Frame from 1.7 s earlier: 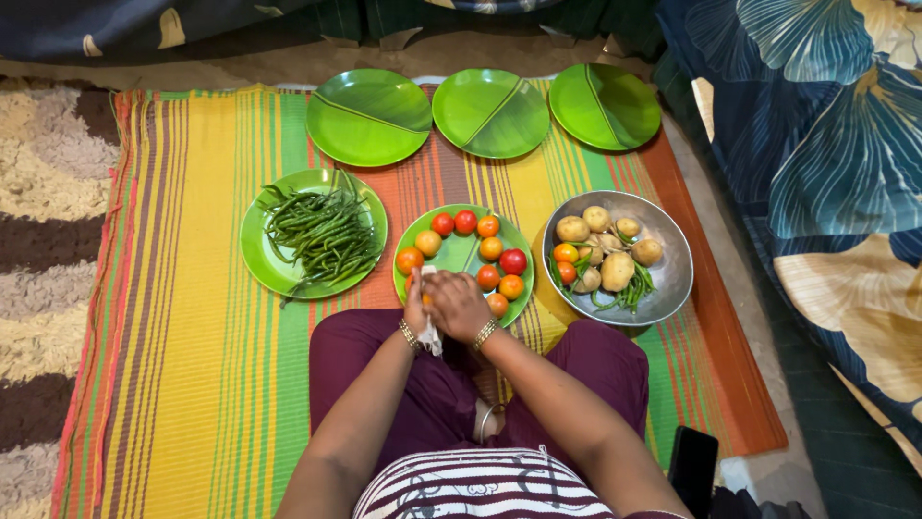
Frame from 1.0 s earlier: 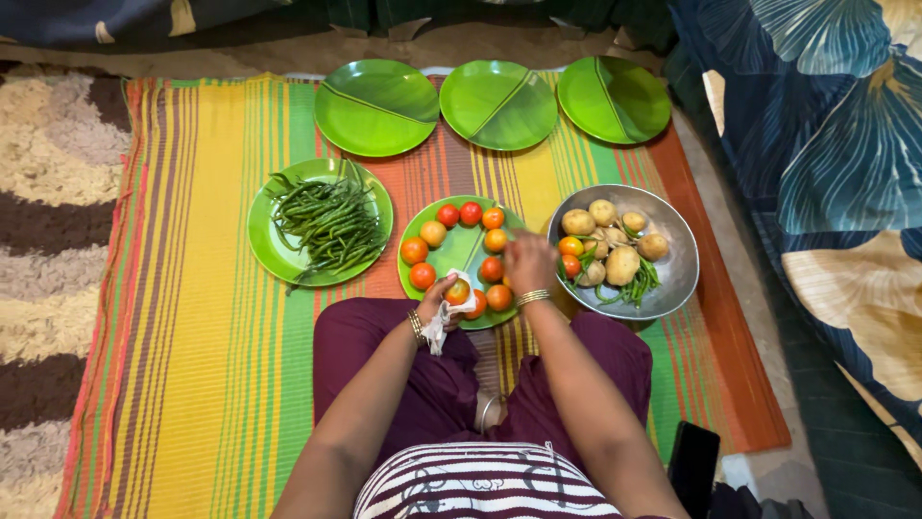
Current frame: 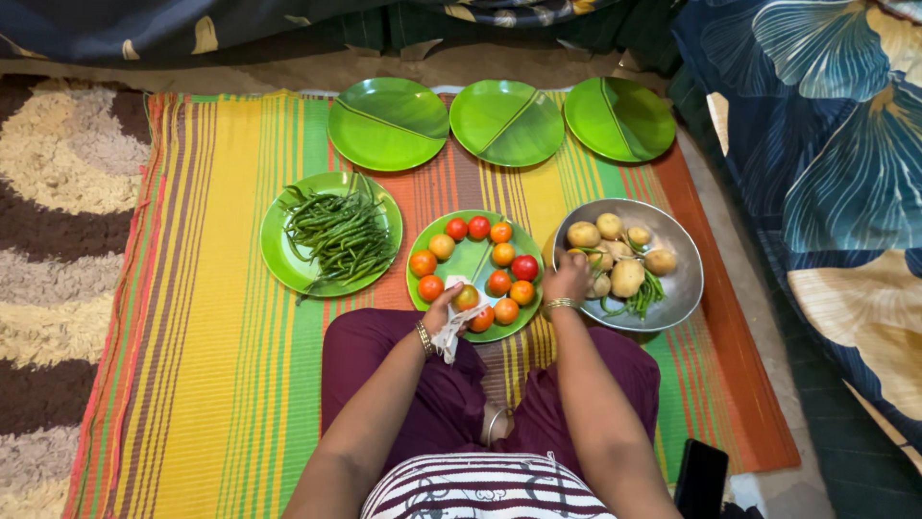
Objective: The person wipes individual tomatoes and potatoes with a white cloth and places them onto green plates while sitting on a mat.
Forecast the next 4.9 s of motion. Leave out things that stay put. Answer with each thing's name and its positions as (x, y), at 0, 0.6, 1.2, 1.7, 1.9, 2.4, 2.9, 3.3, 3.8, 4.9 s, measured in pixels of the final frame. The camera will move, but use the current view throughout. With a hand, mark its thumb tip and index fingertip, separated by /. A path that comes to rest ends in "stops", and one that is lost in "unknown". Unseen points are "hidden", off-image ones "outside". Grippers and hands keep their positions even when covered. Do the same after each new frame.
white cloth: (451, 329) (442, 338) (451, 307) (452, 330) (452, 331) (447, 332) (449, 329) (445, 304) (450, 330) (461, 314)
left hand: (459, 283)/(475, 303) (443, 281)/(458, 307) (470, 297)/(479, 277) (474, 302)/(479, 304) (472, 302)/(478, 303) (451, 276)/(470, 296) (437, 276)/(466, 292) (455, 282)/(460, 282) (461, 286)/(474, 291) (470, 298)/(469, 280)
right hand: (550, 266)/(559, 252) (449, 288)/(458, 286) (486, 262)/(472, 277) (468, 275)/(473, 282) (465, 277)/(473, 284) (462, 279)/(468, 284) (451, 291)/(457, 277) (453, 295)/(467, 278) (472, 280)/(473, 273) (477, 280)/(476, 272)

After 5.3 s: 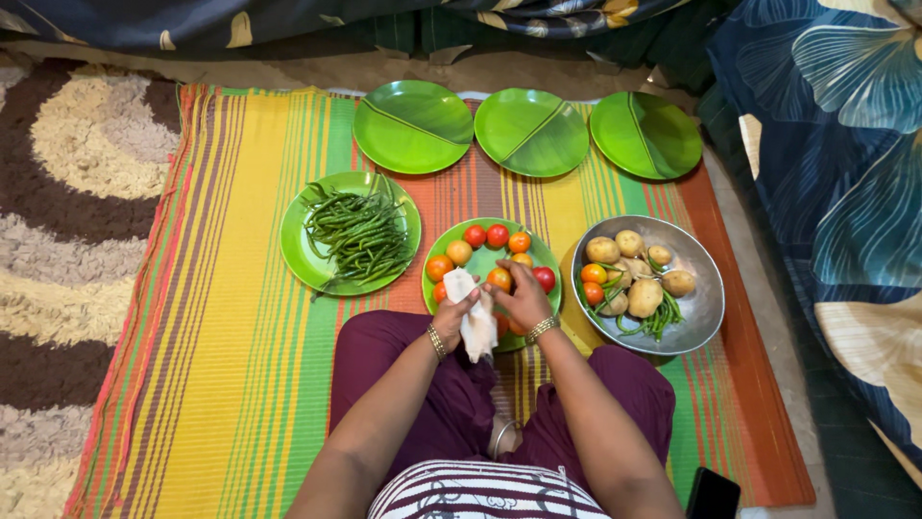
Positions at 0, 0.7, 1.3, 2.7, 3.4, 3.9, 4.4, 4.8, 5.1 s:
white cloth: (474, 317) (469, 306) (475, 308) (465, 288) (464, 289) (469, 292) (497, 324) (470, 322) (466, 319)
orange-red tomato: (498, 280) (471, 304) (491, 281) (477, 291) (475, 296) (479, 297) (509, 266) (530, 265) (502, 277)
left hand: (476, 292)/(478, 279) (459, 280)/(473, 273) (465, 283)/(476, 281) (473, 287)/(475, 271) (471, 291)/(476, 265) (474, 289)/(480, 269) (485, 291)/(500, 299) (486, 292)/(481, 315) (476, 290)/(479, 304)
right hand: (489, 288)/(498, 266) (465, 322)/(467, 288) (479, 297)/(501, 268) (475, 305)/(484, 273) (479, 308)/(479, 282) (475, 311)/(484, 283) (497, 282)/(516, 261) (519, 273)/(539, 259) (498, 290)/(510, 266)

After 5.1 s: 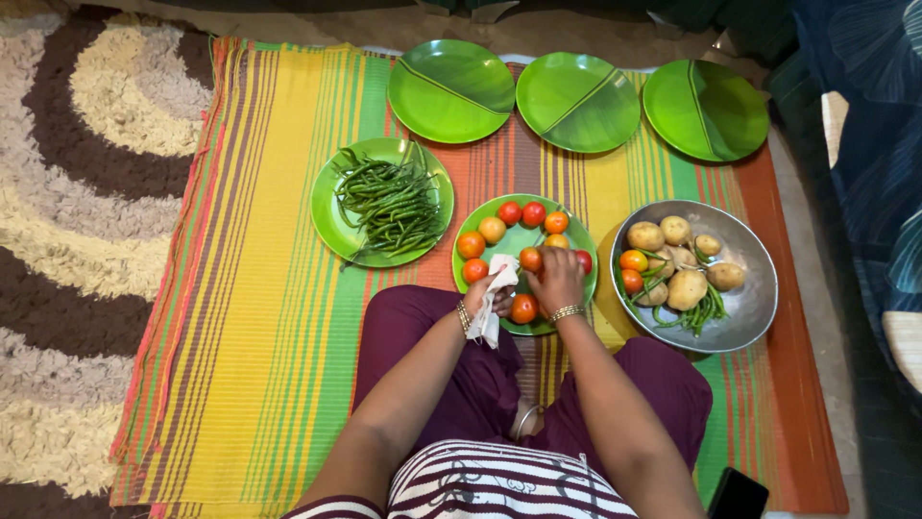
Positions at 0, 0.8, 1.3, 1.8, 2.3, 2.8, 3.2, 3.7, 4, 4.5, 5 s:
white cloth: (491, 300) (493, 301) (492, 299) (486, 299) (484, 304) (482, 307) (484, 308) (481, 308) (480, 305) (476, 289) (479, 260)
yellow-orange tomato: (634, 261) (634, 261) (634, 261) (634, 261) (634, 261) (634, 261) (634, 261) (628, 255) (641, 243) (543, 265) (476, 292)
left hand: (502, 271)/(506, 286) (505, 270)/(497, 295) (504, 267)/(498, 290) (502, 262)/(490, 289) (499, 266)/(491, 294) (494, 270)/(501, 293) (495, 270)/(503, 293) (494, 266)/(495, 293) (491, 266)/(496, 290) (461, 252)/(488, 258) (471, 255)/(502, 255)
right hand: (527, 273)/(541, 248) (526, 272)/(539, 249) (530, 268)/(545, 255) (631, 247)/(653, 235) (622, 245)/(660, 220) (625, 234)/(668, 209) (621, 261)/(628, 261) (613, 264)/(621, 250) (625, 244)/(644, 234) (552, 253)/(546, 241) (473, 303)/(473, 276)

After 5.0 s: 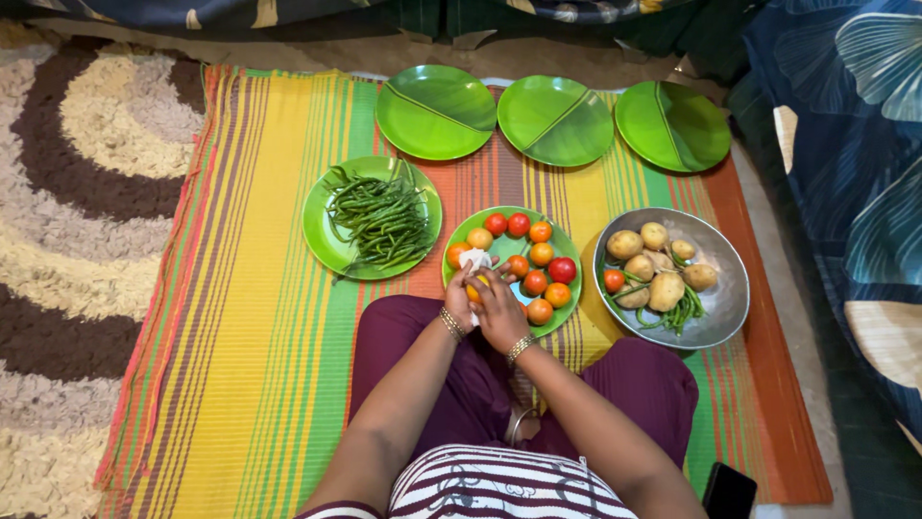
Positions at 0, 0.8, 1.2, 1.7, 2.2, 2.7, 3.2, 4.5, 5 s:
white cloth: (474, 265) (480, 331) (476, 334) (481, 323) (484, 325) (481, 316) (474, 308) (465, 277) (452, 265)
yellow-orange tomato: (477, 288) hidden hidden (501, 276) (516, 277) (494, 279) (478, 284) (473, 288) (460, 276)
left hand: (467, 261)/(497, 259) (468, 267)/(500, 274) (468, 267)/(499, 275) (482, 266)/(494, 272) (496, 275)/(497, 321) (468, 259)/(497, 291) (465, 259)/(487, 267) (462, 261)/(500, 255) (458, 248)/(484, 239)
right hand: (471, 305)/(470, 278) (485, 295)/(475, 265) (481, 296)/(473, 270) (484, 296)/(498, 257) (498, 272)/(502, 273) (489, 281)/(495, 266) (476, 289)/(474, 268) (462, 295)/(487, 271) (458, 286)/(480, 260)

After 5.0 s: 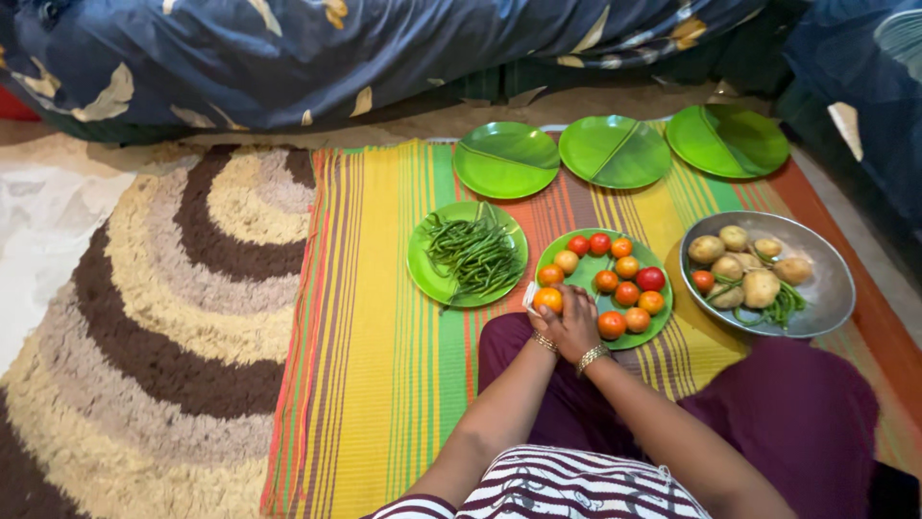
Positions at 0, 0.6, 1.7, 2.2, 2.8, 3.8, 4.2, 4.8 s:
white cloth: (530, 296) (551, 295) (587, 341) (622, 315) (634, 296) (618, 324) (612, 332) (621, 312)
yellow-orange tomato: (547, 300) (565, 289) hidden hidden (620, 303) hidden hidden hidden
left hand: (533, 279)/(557, 267) (533, 278)/(551, 264) (563, 294)/(593, 296) (612, 282)/(621, 309) (626, 269)/(640, 297) (594, 303)/(607, 298) (600, 312)/(608, 332) (483, 264)/(482, 260)
right hand: (543, 311)/(559, 284) (566, 287)/(565, 281) (571, 300)/(576, 299) (618, 273)/(615, 283) (636, 253)/(627, 274) (613, 303)/(616, 290) (606, 301)/(604, 298) (616, 292)/(615, 281)

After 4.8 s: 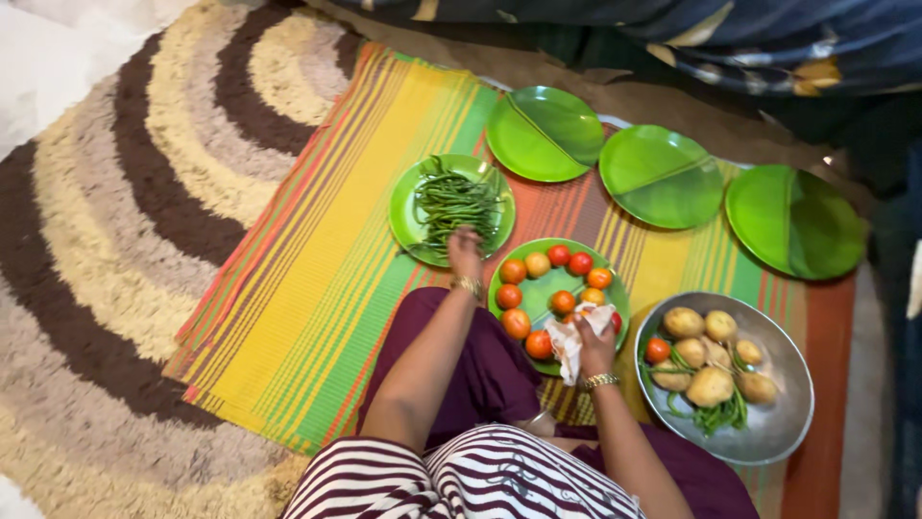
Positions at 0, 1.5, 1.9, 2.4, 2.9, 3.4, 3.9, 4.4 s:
white cloth: (573, 337) (576, 330) (569, 327) (568, 326) (575, 316) (585, 347) (554, 433) (545, 428)
orange-red tomato: (563, 301) (563, 301) (563, 301) (563, 301) (563, 301) (563, 301) (563, 301) (542, 320)
yellow-orange tomato: hidden (585, 310) (581, 303) (577, 300) (591, 287) (583, 326) hidden hidden
green plate of green beans: (451, 211) (392, 203) stops
empty green leaf-pattern plate: (545, 134) (545, 134) (545, 134) (531, 149) (525, 185) (510, 195) stops
green plate of tomatoes: (559, 306) (559, 306) (559, 306) (559, 306) (559, 306) (559, 306) (538, 323) (537, 329)
left hand: (469, 230)/(470, 226) (496, 221)/(498, 220) (533, 204)/(535, 188) (542, 218)/(532, 210) (544, 248)/(526, 245) (500, 254)/(491, 247) (475, 242)/(477, 240) (486, 225)/(487, 225)
right hand: (578, 316)/(586, 307) (583, 309)/(590, 300) (580, 305)/(586, 297) (577, 301)/(583, 292) (585, 294)/(592, 284) (591, 310)/(583, 312) (528, 388)/(543, 407) (542, 383)/(538, 397)

